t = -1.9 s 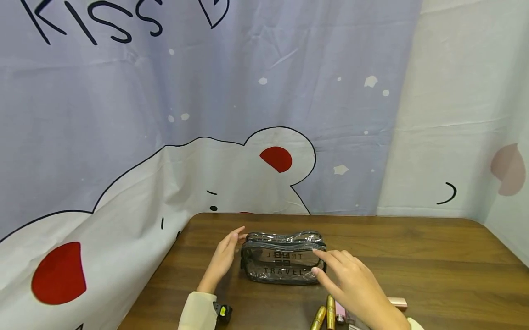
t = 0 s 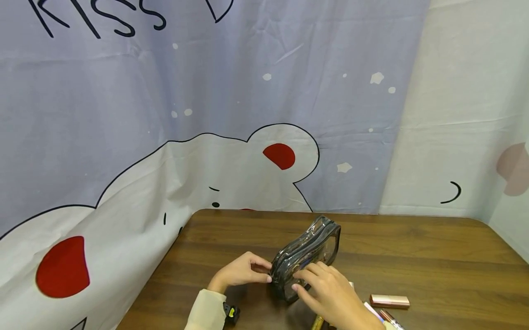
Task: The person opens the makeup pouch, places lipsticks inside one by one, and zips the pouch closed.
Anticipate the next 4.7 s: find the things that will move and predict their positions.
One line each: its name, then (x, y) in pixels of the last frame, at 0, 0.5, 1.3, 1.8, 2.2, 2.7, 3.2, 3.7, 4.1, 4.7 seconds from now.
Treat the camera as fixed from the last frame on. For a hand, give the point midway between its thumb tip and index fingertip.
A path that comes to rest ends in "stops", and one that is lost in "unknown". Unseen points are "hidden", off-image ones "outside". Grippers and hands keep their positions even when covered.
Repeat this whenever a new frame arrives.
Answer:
clear travel makeup pouch with black trim: (306, 258) (309, 255) (308, 251) (306, 249) (304, 247) (303, 247) (300, 246) (299, 246) (301, 247) (303, 246)
left hand: (274, 273) (276, 261) (283, 263) (284, 264) (286, 263) stops
right hand: (293, 280) (291, 277) (288, 269) (292, 269) (293, 268) (295, 265) (295, 262) (294, 262) (292, 264) (294, 260)

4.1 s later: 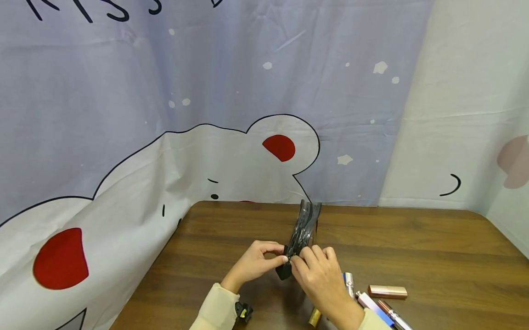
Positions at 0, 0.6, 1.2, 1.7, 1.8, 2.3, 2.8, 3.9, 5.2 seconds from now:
left hand: (289, 255) (288, 256) (287, 256) (285, 254) (285, 254) (286, 255) (286, 255) (284, 257) (286, 244)
right hand: (292, 257) (294, 253) (293, 250) (295, 245) (295, 245) (300, 237) (303, 232) (308, 229) (296, 237)

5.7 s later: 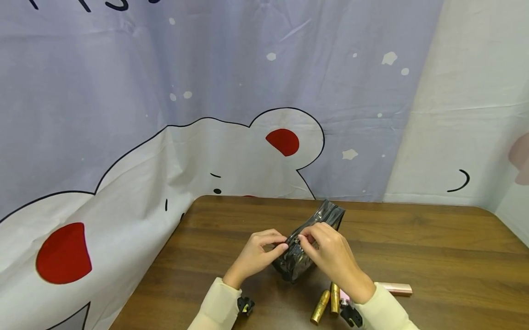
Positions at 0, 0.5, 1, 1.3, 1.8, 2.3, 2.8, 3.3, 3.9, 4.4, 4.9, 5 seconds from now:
left hand: (288, 244) (287, 244) (286, 245) (285, 244) (285, 245) (282, 244) (281, 244) (277, 241) stops
right hand: (302, 236) (303, 235) (305, 234) (307, 233) (310, 233) (314, 232) (317, 232) (313, 233) (315, 231) (318, 231) stops

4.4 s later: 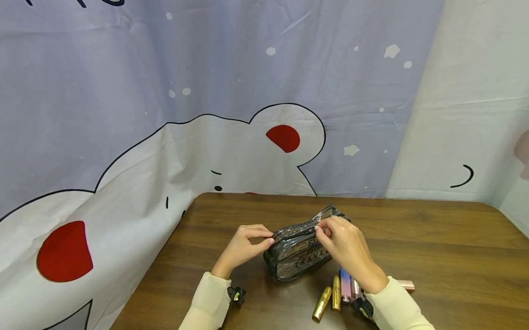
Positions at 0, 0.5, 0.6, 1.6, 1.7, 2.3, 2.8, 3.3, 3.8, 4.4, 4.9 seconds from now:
right hand: (319, 228) (323, 228) (322, 228) (323, 227) (324, 228) (325, 227) (328, 225) (332, 224) (334, 223) (339, 221) (343, 218)

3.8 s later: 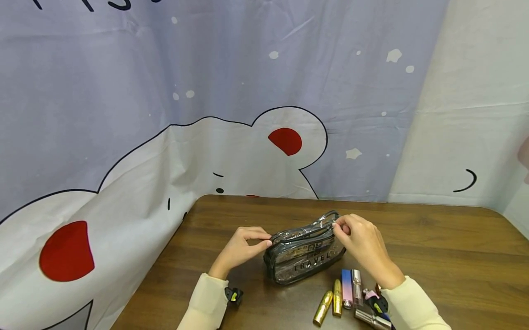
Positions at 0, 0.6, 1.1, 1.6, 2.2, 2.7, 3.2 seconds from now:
right hand: (336, 226) (341, 224) (344, 221) (349, 221) (352, 220) (353, 225) (348, 231)

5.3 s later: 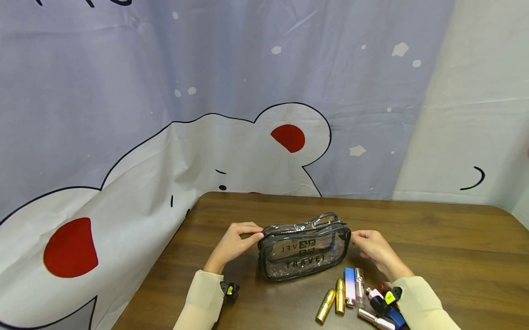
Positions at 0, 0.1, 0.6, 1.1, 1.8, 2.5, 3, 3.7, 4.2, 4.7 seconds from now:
right hand: (345, 236) (344, 236) (346, 236) (347, 236) (349, 236) (359, 245) (382, 263) (406, 284) (408, 288) (409, 289)

